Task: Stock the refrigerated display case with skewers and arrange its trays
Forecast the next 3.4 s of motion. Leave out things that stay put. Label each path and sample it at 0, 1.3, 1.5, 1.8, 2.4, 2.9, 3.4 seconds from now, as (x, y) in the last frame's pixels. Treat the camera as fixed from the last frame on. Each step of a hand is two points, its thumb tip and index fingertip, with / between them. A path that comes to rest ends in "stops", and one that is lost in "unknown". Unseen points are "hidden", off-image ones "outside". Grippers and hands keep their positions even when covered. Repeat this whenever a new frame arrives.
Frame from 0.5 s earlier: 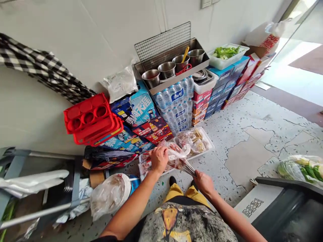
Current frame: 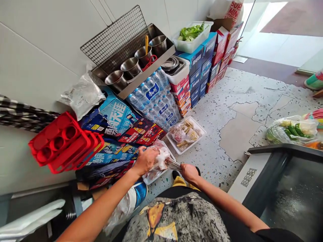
bagged bunch of red meat skewers: (163, 158) (151, 159) (144, 162) (136, 167) (158, 160) (217, 216) outside
left hand: (153, 153)/(156, 154) (133, 167)/(134, 162) (133, 169)/(133, 162) (125, 168)/(123, 163) (145, 168)/(146, 166) (209, 240)/(203, 231) outside/(208, 231)
right hand: (182, 170)/(182, 171) (175, 172)/(177, 173) (167, 177)/(169, 177) (158, 181)/(160, 183) (171, 200)/(172, 206) outside outside

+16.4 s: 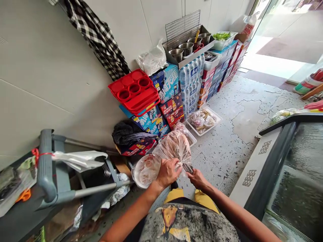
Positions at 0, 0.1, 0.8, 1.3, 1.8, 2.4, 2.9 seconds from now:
bagged bunch of pale pink meat skewers: (176, 149) (182, 146) (241, 139) (289, 154) outside outside outside
left hand: (178, 167)/(180, 163) (186, 165)/(187, 161) (240, 151)/(235, 155) (277, 158)/(274, 162) outside outside (312, 220)/outside

